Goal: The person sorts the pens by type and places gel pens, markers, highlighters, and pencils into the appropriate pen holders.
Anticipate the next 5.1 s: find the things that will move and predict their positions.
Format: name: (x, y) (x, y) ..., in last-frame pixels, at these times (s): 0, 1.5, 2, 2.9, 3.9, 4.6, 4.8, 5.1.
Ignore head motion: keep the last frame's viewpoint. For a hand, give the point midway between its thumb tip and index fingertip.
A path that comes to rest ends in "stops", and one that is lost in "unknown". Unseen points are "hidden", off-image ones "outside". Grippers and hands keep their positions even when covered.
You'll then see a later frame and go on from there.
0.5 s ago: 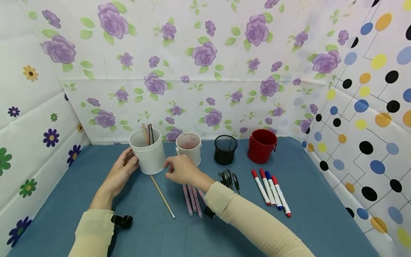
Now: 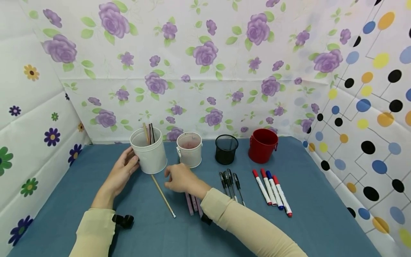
tan wooden pencil: (163, 196) (167, 193) (167, 191) (174, 159) (169, 122) (158, 112) (157, 112) (154, 117)
right hand: (164, 179) (165, 190) (164, 187) (172, 156) (168, 123) (157, 113) (155, 113) (153, 118)

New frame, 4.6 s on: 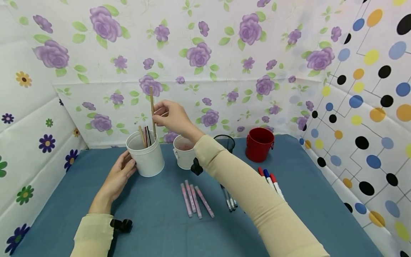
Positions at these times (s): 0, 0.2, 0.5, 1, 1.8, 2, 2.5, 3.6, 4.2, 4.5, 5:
tan wooden pencil: (153, 114) (151, 115) (149, 120) (145, 125) (146, 141) (145, 140) hidden hidden hidden hidden hidden
right hand: (152, 115) (150, 116) (148, 120) (144, 127) (145, 131) (148, 130) (166, 127) (208, 136) (219, 144) (222, 146) (221, 151)

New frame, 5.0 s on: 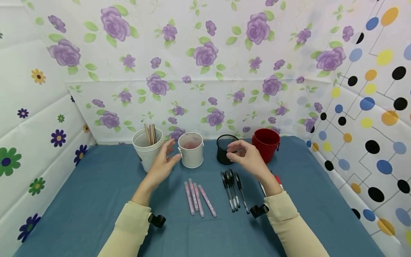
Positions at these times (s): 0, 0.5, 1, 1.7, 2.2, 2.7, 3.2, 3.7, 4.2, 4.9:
right hand: (225, 150) (225, 153) (224, 154) (224, 154) (225, 154) (224, 155) (224, 155) (220, 161) (199, 183) (187, 193)

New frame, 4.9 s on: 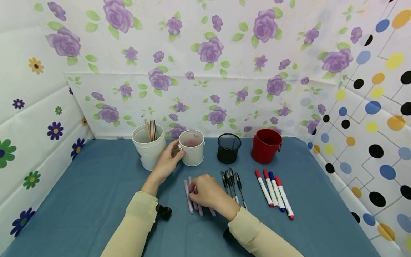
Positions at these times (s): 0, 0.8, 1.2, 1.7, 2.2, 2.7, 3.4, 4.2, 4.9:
pink highlighter: (188, 196) (187, 196) (191, 192) (199, 181) (209, 157) (212, 134) (202, 121) (195, 126) (194, 132)
right hand: (187, 192) (186, 195) (190, 191) (196, 180) (206, 158) (208, 135) (200, 120) (192, 125) (191, 130)

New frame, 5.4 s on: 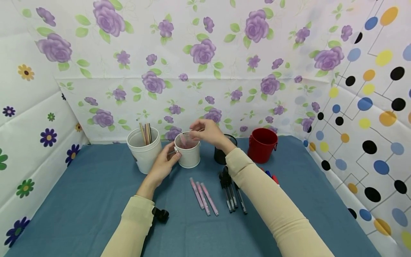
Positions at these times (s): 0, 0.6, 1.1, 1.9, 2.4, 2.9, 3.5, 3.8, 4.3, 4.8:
pink highlighter: (196, 193) (196, 193) (196, 193) (196, 193) (196, 193) (196, 193) (194, 195) (195, 194) (198, 184) (204, 170)
right hand: (188, 131) (198, 134) (205, 147) (204, 172) (198, 185) (194, 189) (193, 195) (193, 194) (196, 184) (202, 171)

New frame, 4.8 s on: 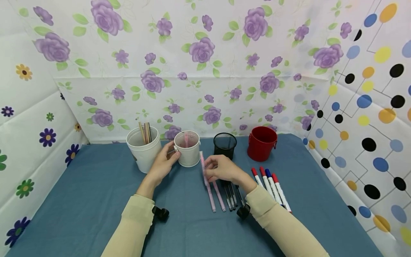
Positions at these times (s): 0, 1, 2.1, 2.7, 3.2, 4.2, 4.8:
pink highlighter: (204, 168) (202, 130) (191, 132) (191, 133) (189, 140) stops
right hand: (202, 169) (199, 130) (189, 131) (189, 133) (190, 131) (206, 148) (207, 172)

